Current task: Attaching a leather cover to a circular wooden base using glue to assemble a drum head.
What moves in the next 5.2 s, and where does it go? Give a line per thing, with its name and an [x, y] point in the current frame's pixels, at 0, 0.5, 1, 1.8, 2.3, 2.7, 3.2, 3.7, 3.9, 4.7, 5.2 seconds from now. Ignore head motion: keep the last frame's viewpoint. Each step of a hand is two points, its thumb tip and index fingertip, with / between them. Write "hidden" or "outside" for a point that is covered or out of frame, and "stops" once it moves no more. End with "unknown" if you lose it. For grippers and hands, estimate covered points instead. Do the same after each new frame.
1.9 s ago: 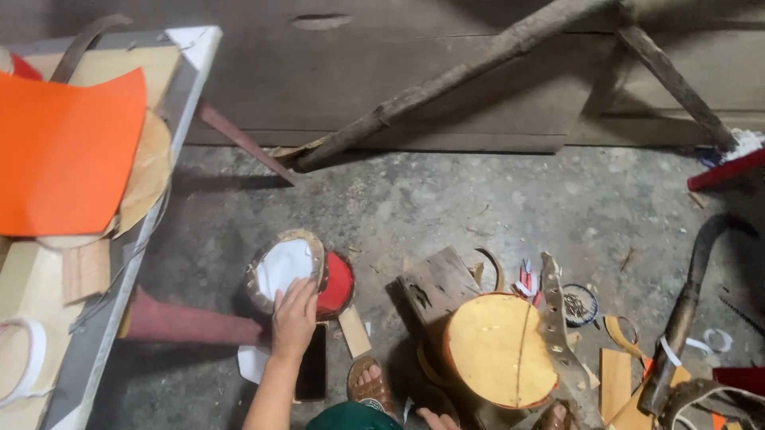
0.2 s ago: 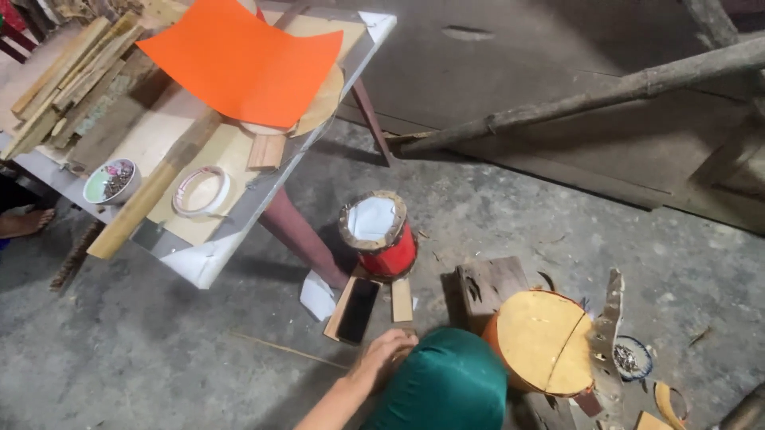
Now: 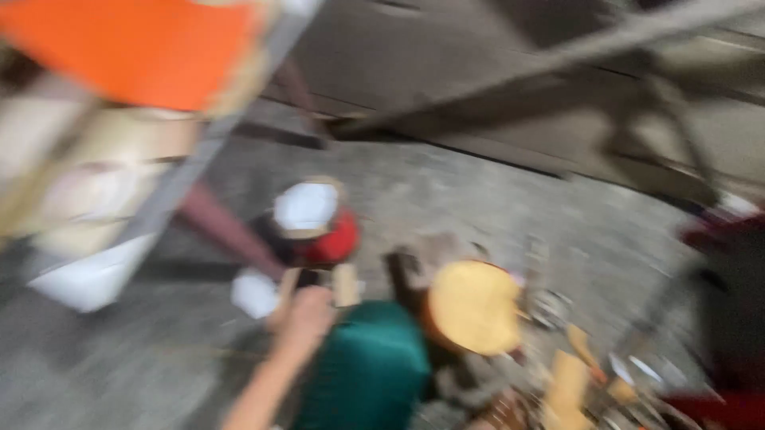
long perforated leather strip: [530, 299] [530, 299] [542, 304] [441, 358] [443, 344] [453, 334] [471, 341] [485, 358] [498, 355] [494, 362] [471, 392]
left hand: [331, 318]/[335, 307] [477, 361]/[474, 322] [438, 329]/[442, 308] [392, 320]/[403, 304] [406, 334]/[412, 324] [410, 323]/[414, 316] [416, 321]/[414, 301] [430, 327]/[444, 289] [438, 323]/[452, 289] [432, 324]/[444, 296] [429, 315]/[444, 291]

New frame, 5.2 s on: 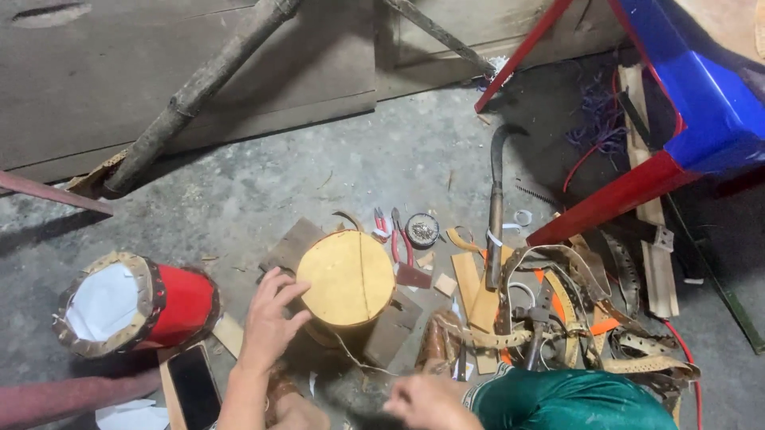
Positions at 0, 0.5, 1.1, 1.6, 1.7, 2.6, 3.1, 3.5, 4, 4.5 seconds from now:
long perforated leather strip: [373, 369] [399, 378] [434, 317] [428, 287] [430, 286] [433, 257] [425, 244] [427, 243] [408, 269] [440, 250]
left hand: [307, 317]/[307, 287] [306, 319]/[306, 288] [308, 320]/[310, 291] [309, 324]/[307, 295] [309, 326]/[309, 296] [318, 317]/[317, 291] stops
right hand: [394, 403]/[402, 398] [390, 411]/[399, 410] [417, 337]/[402, 323] [416, 290]/[400, 280] [415, 288]/[398, 279] [420, 262]/[414, 249] [409, 251]/[400, 247] [404, 249]/[395, 238] [415, 281]/[410, 267] [432, 266]/[422, 258]

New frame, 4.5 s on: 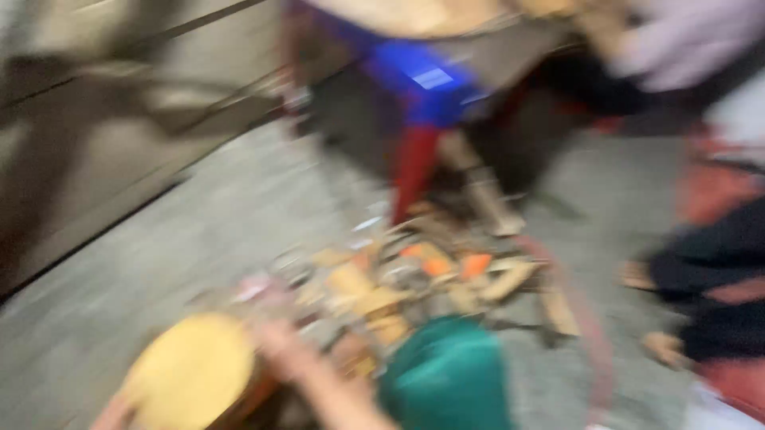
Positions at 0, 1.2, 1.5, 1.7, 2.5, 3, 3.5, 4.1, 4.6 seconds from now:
orange drum with yellow wooden top: [194, 374] [187, 412] [183, 417] [180, 408] [187, 406] [184, 403] [182, 405] [171, 412] [181, 417]
long perforated leather strip: [269, 313] [288, 348] [296, 354] [291, 363] [298, 370] [295, 371] [334, 349] [328, 344] [295, 299]
right hand: [265, 334]/[255, 330] [235, 372]/[225, 380] [235, 386]/[224, 391] [235, 392]/[226, 392] [235, 402]/[225, 395] [281, 397]/[271, 388] [364, 293]/[361, 287] [343, 308]/[336, 284] [307, 348]/[297, 321]

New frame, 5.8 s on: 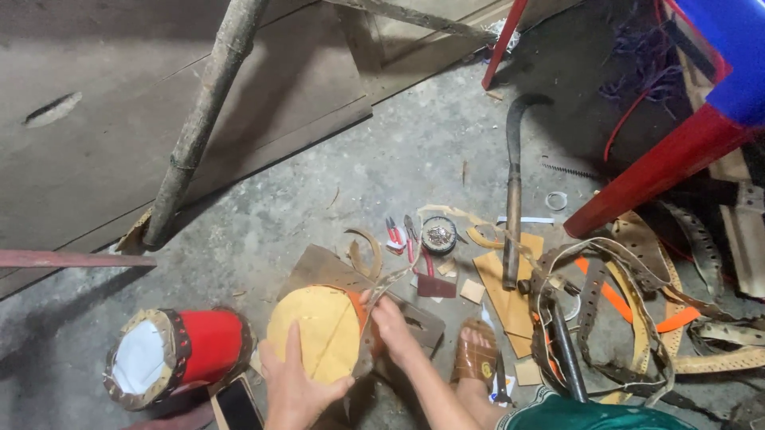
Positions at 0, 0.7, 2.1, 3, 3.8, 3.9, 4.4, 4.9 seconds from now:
orange drum with yellow wooden top: [318, 333] [320, 339] [319, 341] [318, 344] [333, 350] stops
long perforated leather strip: [412, 260] [432, 272] [372, 212] [374, 211] [401, 227] [403, 227] [384, 229] [364, 235]
left hand: [348, 386]/[294, 326] [349, 392]/[292, 331] [345, 397]/[291, 334] [343, 400]/[290, 337] [323, 406]/[321, 325] [325, 404]/[325, 321] [314, 331]/[294, 291] [309, 329]/[299, 299]
right hand: [370, 308]/[359, 301] [399, 290]/[387, 278] [333, 277]/[325, 291] [330, 282]/[330, 294] [365, 317]/[346, 305] [369, 320]/[350, 304] [366, 311]/[354, 303] [356, 284]/[346, 305]

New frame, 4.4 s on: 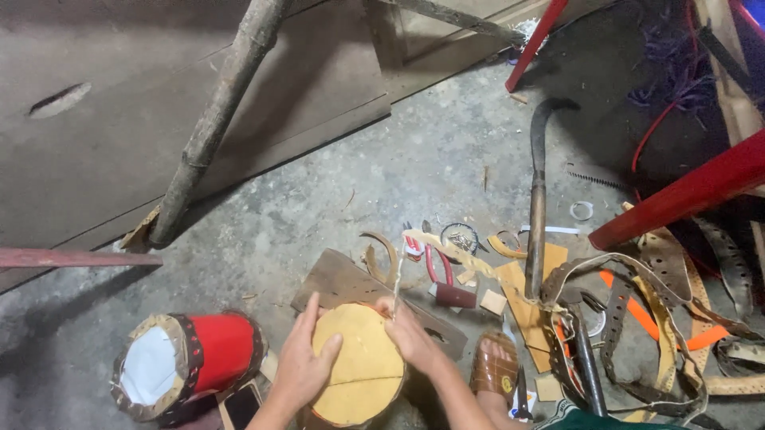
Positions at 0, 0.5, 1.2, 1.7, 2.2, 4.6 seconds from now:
orange drum with yellow wooden top: [355, 364] [353, 367] [357, 373] [367, 380] [368, 373] [360, 338]
long perforated leather strip: [409, 236] [387, 242] [366, 282] [393, 300] [397, 306] [450, 368]
left hand: [335, 342]/[314, 298] [330, 339]/[319, 308] [340, 343]/[327, 311] [362, 342]/[355, 296] [371, 342]/[355, 277] [472, 333]/[475, 331]
right hand: [389, 322]/[376, 312] [378, 293]/[367, 314] [363, 295]/[343, 304] [382, 322]/[362, 320] [378, 320]/[369, 313] [585, 389]/[568, 379]

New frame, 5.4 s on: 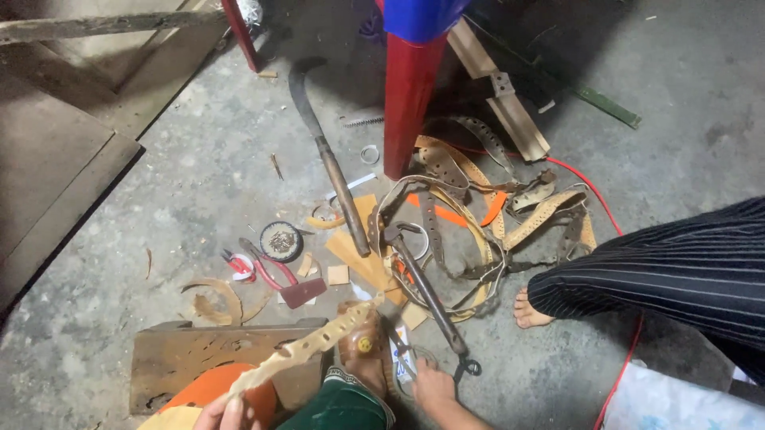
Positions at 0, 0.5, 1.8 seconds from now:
long perforated leather strip: [330, 328] [321, 304] [301, 338]
dark metal scissors: [404, 357] [468, 353] [343, 327]
right hand: [416, 382]/[425, 366] [464, 351]/[455, 341] [370, 350]/[367, 347]

